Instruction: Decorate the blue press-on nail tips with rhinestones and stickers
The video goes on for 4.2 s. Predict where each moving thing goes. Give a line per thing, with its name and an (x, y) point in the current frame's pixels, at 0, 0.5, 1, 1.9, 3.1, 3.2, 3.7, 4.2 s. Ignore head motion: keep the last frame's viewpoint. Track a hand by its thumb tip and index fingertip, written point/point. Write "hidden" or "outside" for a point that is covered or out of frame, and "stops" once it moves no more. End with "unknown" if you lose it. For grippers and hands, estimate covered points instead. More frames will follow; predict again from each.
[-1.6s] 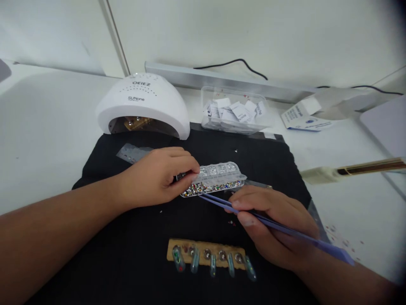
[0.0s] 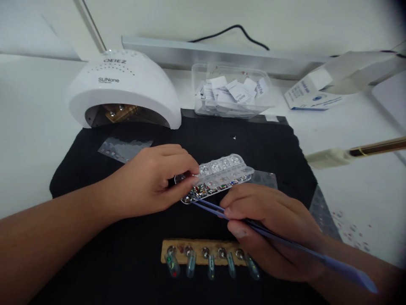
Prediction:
purple tweezers: (273, 238) (278, 240) (278, 241) (231, 237) hidden hidden outside outside
right hand: (231, 219)/(226, 224) (235, 217)/(227, 223) (236, 220)/(226, 223) (244, 250)/(238, 256) unknown

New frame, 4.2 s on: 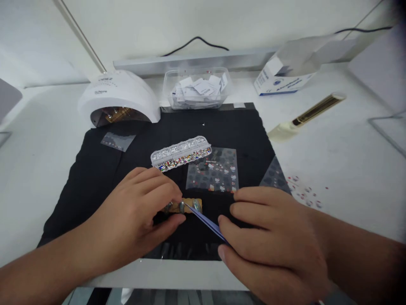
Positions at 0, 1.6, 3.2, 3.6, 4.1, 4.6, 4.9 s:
purple tweezers: (217, 231) (216, 232) (337, 207) (334, 205) (332, 205) (368, 210) hidden
right hand: (223, 259)/(219, 252) (221, 267)/(216, 253) (312, 209)/(301, 209) (315, 209)/(299, 207) (314, 210)/(296, 211) (362, 219)/(336, 209) unknown

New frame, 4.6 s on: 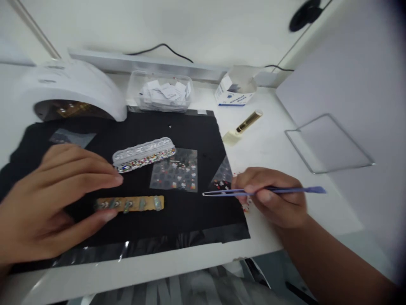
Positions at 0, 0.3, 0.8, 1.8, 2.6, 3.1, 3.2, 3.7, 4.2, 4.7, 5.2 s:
purple tweezers: (263, 191) (223, 221) (200, 195) (204, 199) (207, 191) (207, 176) (208, 175) (207, 171) (204, 170) (184, 164) (156, 156)
left hand: (115, 203)/(122, 193) (121, 216)/(119, 210) (138, 213)/(138, 205) (142, 209)/(142, 206) (140, 209)/(145, 207) (140, 209)/(144, 208) (139, 212)/(146, 207) (132, 218)/(145, 204) (96, 167)/(100, 156) (78, 163)/(89, 152) (116, 160)/(123, 159)
right hand: (261, 198)/(248, 193) (211, 229)/(184, 229) (182, 201)/(169, 205) (178, 204)/(170, 210) (186, 196)/(177, 202) (195, 182)/(184, 184) (197, 179)/(186, 181) (199, 173)/(189, 176) (198, 172)/(186, 171) unknown

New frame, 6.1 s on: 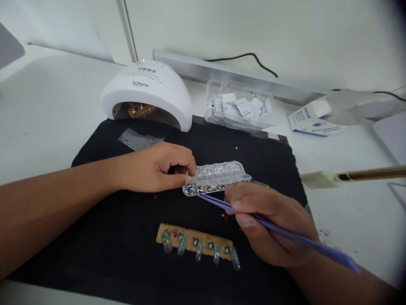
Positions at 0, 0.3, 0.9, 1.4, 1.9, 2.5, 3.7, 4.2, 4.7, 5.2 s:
purple tweezers: (273, 227) (263, 221) (258, 225) (254, 224) (255, 224) (255, 226) (257, 228) (253, 233) (251, 228) (255, 232)
right hand: (238, 210)/(230, 212) (230, 207)/(223, 206) (226, 207)/(217, 210) (226, 211)/(217, 213) (226, 208)/(217, 208) (226, 208)/(217, 209) (223, 208)/(214, 208) (226, 214)/(215, 217) (225, 211)/(215, 213) (226, 211)/(217, 213)

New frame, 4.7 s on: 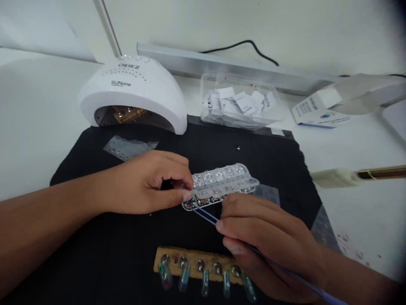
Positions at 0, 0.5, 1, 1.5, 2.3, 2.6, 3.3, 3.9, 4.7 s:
purple tweezers: (270, 259) (275, 264) (314, 283) hidden hidden hidden hidden hidden hidden
left hand: (189, 193)/(190, 196) (189, 191)/(190, 196) (190, 193)/(192, 196) (183, 211)/(197, 189) (219, 303)/(227, 293) (228, 301)/(229, 292) (232, 298)/(236, 284) (230, 298)/(240, 287) (233, 301)/(237, 290)
right hand: (233, 233)/(222, 238) (235, 232)/(224, 237) (261, 250)/(247, 253) unknown

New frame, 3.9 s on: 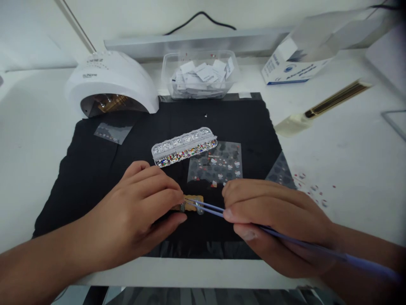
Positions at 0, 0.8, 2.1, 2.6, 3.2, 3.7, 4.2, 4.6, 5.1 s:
purple tweezers: (285, 238) (287, 239) (314, 224) (301, 215) hidden (201, 168) (201, 166) (198, 168) (196, 167)
left hand: (182, 211)/(187, 203) (183, 211)/(185, 205) (180, 216)/(181, 201) (143, 165)/(141, 153) (157, 155)/(160, 155) (158, 148)/(161, 150) stops
right hand: (237, 219)/(228, 223) (237, 221)/(225, 223) (263, 214)/(258, 219) (257, 201)/(246, 200) unknown

